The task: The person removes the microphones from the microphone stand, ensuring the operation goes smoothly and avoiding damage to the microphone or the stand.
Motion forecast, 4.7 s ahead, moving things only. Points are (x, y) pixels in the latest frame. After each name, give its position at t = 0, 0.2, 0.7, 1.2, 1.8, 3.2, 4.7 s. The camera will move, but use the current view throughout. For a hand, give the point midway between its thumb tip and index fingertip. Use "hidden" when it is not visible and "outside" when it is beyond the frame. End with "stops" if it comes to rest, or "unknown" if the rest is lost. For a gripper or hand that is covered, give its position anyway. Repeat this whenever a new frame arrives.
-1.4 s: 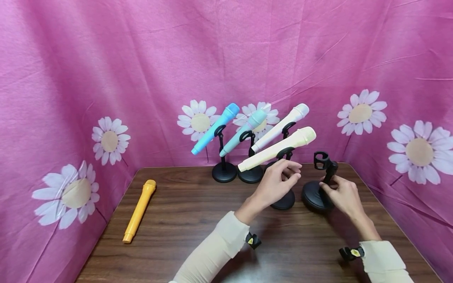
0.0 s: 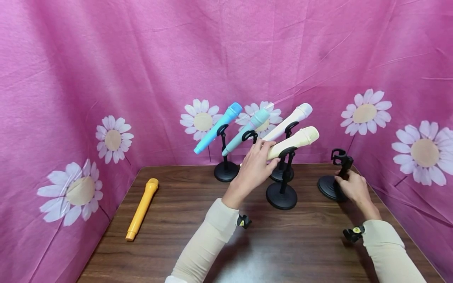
cream microphone: (283, 147) (283, 147) (283, 148) (283, 148) (282, 148) (247, 160) (240, 165)
black microphone stand: (285, 180) (285, 180) (285, 180) (285, 180) (285, 181) (257, 192) (250, 197)
left hand: (283, 151) (283, 152) (284, 152) (286, 151) (288, 150) (252, 163) (246, 165)
right hand: (344, 175) (345, 175) (350, 175) (309, 178) (290, 176) (259, 190) (251, 194)

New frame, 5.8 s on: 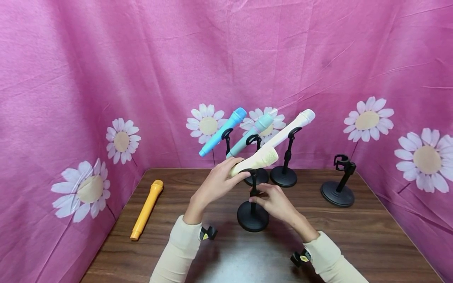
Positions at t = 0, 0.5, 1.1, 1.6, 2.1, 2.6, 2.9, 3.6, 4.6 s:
cream microphone: (246, 167) (243, 167) (242, 172) (241, 174) (242, 174) (242, 175) (242, 175) (241, 170) (240, 157)
left hand: (253, 169) (250, 170) (248, 175) (251, 179) (252, 173) (252, 167) (253, 167) (253, 162) (252, 146)

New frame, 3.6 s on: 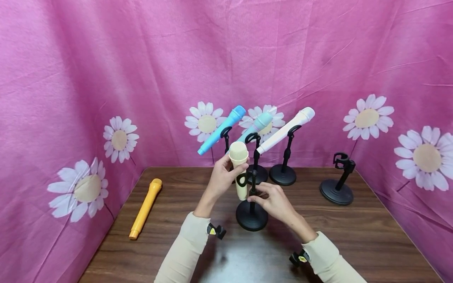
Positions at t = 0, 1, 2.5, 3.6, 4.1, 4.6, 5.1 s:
cream microphone: (240, 169) (239, 156) (211, 136) (178, 155) (173, 168) (171, 180) (168, 191)
left hand: (252, 161) (251, 145) (216, 117) (185, 137) (181, 150) (181, 162) (177, 175)

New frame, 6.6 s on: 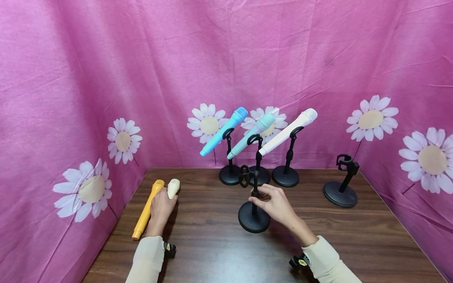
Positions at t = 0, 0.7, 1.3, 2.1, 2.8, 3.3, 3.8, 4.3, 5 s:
left hand: (173, 198) (172, 197) (184, 184) (240, 172) (253, 173) stops

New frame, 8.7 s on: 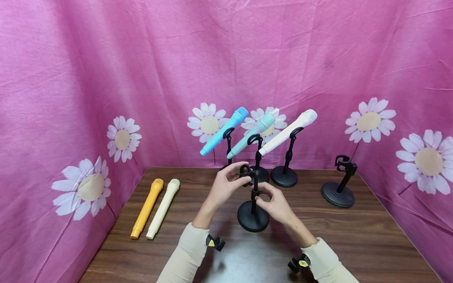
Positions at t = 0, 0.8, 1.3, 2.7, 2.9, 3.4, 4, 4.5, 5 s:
left hand: (254, 171) (253, 176) (253, 182) (254, 184) (254, 184) (254, 184) stops

